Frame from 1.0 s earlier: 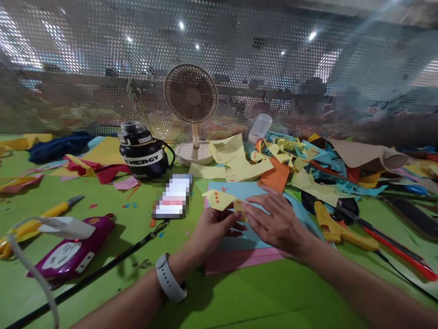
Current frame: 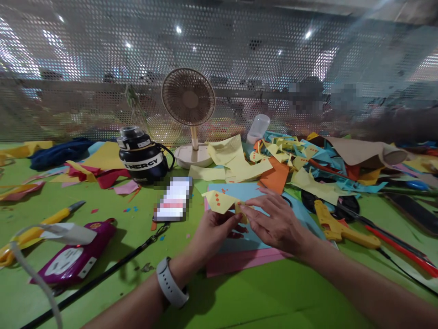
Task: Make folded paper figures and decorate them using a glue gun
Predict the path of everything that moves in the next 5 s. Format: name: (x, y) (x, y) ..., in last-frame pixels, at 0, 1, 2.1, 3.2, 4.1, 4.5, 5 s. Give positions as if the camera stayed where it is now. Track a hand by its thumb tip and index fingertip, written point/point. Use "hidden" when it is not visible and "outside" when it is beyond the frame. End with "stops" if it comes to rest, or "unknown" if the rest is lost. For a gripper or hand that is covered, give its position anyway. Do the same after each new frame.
yellow paper figure with orange dots: (224, 203) (237, 212) stops
left hand: (248, 216)/(244, 217) (254, 223)/(249, 234) (250, 220)/(250, 231) (251, 219)/(248, 234) stops
right hand: (251, 217)/(240, 208) (247, 212)/(250, 214) stops

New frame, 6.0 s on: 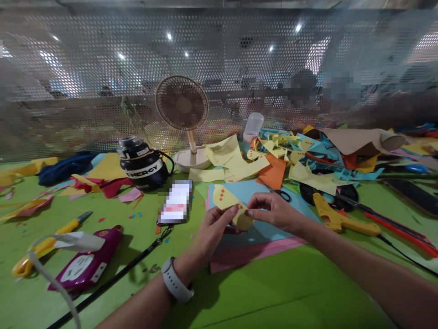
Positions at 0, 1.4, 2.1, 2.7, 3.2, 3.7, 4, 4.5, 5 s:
yellow paper figure with orange dots: (231, 206) (208, 186) (209, 189) stops
yellow hot glue gun: (337, 219) (337, 219) (338, 214) (294, 191) (256, 207) (256, 207) (256, 206) (255, 208) (312, 188)
left hand: (241, 208)/(244, 215) (220, 194)/(222, 196) (228, 200)/(226, 198) (230, 200)/(230, 198) (233, 201)/(233, 197) (233, 202)/(233, 198) (233, 201)/(232, 199) (233, 202)/(232, 199) (229, 201)/(227, 196)
right hand: (245, 214)/(249, 214) (336, 129)/(329, 128) (355, 226)/(335, 203) (279, 204)/(278, 204) (249, 218)/(260, 221) (248, 216)/(262, 221) (248, 216)/(264, 221) (248, 217)/(263, 222) (295, 199)/(306, 201)

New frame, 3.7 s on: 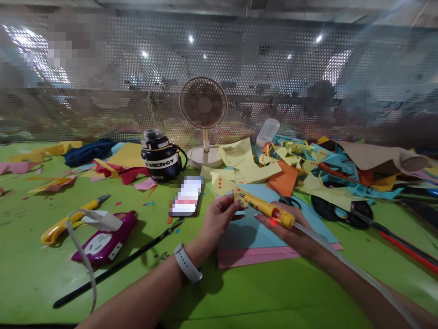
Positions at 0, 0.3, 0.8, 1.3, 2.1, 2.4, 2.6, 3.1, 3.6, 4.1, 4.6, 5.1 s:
yellow paper figure with orange dots: (228, 187) (228, 188) (229, 188) (226, 188) (218, 180) (210, 178) (211, 178) (211, 179) (228, 193) (238, 197) stops
yellow hot glue gun: (269, 210) (269, 209) (268, 211) (330, 197) (345, 235) (340, 228) (351, 238) stops
left hand: (246, 202)/(245, 199) (246, 202)/(244, 200) (246, 202)/(244, 199) (243, 200)/(240, 196) (235, 195)/(229, 192) (228, 189)/(222, 188) (227, 189)/(222, 188) (227, 189)/(223, 189) (244, 203)/(239, 203) (253, 209)/(249, 208) stops
right hand: (260, 218)/(273, 224) (259, 218)/(275, 224) (259, 218)/(274, 226) (311, 207)/(321, 210) (362, 248)/(345, 233) (319, 219)/(309, 203) (254, 215)/(254, 193) (231, 201)/(233, 189) (275, 185)/(252, 182) (259, 201)/(247, 190) (257, 206)/(251, 199) (255, 215)/(248, 199)

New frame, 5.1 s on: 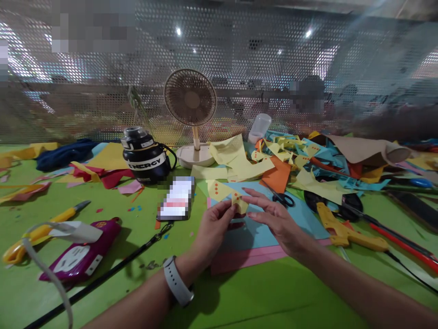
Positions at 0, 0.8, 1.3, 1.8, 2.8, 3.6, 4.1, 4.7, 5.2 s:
yellow paper figure with orange dots: (227, 196) (227, 195) (227, 195) (227, 195) (237, 199) (236, 199) (237, 199) (239, 199) (241, 201)
left hand: (244, 206)/(242, 208) (242, 205)/(241, 208) (243, 205)/(241, 207) (242, 204)/(241, 206) (247, 211)/(249, 214) (246, 210)/(247, 214) (248, 210)/(248, 215) stops
right hand: (248, 215)/(240, 199) (248, 217)/(239, 199) (246, 219)/(238, 198) (245, 218)/(239, 198) (248, 207)/(251, 198) (249, 207)/(249, 199) (248, 208)/(249, 201) (247, 210)/(248, 200) (253, 203)/(250, 200)

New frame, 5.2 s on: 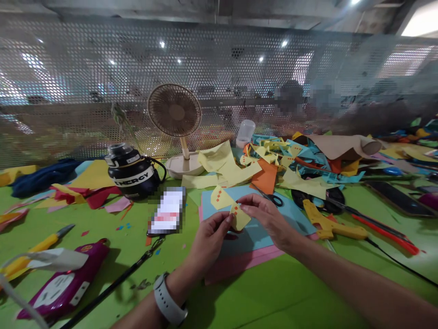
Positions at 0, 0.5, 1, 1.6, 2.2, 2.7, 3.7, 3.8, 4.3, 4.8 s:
yellow paper figure with orange dots: (229, 207) (226, 205) (220, 206) (227, 199) (231, 193) (220, 196) (217, 194) stops
yellow hot glue gun: (327, 225) (327, 225) (327, 225) (327, 225) (327, 225) (327, 225) (342, 204) (303, 202) (258, 217) (256, 218)
left hand: (237, 216)/(239, 221) (234, 213)/(234, 218) (234, 212)/(234, 221) (225, 207)/(225, 213) (224, 206)/(225, 200) (230, 212)/(228, 214) (227, 208)/(227, 210) stops
right hand: (240, 207)/(238, 204) (238, 204)/(242, 209) (234, 215)/(238, 217) (239, 205)/(243, 209) (244, 198)/(246, 202) (303, 156)/(297, 155) (319, 210)/(312, 202) (286, 209)/(281, 207) (247, 227)/(251, 226) (246, 227)/(253, 229)

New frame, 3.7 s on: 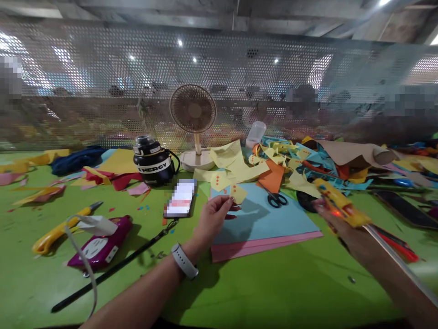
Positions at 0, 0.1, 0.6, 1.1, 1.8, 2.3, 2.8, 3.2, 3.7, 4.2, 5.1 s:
yellow hot glue gun: (342, 204) (306, 199) (262, 207) (261, 208) (260, 209) (260, 211) stops
right hand: (320, 209)/(314, 202) (289, 205)/(285, 204) (252, 218)/(256, 218) (251, 218)/(258, 220) (253, 219)/(263, 224) (252, 218)/(264, 224) stops

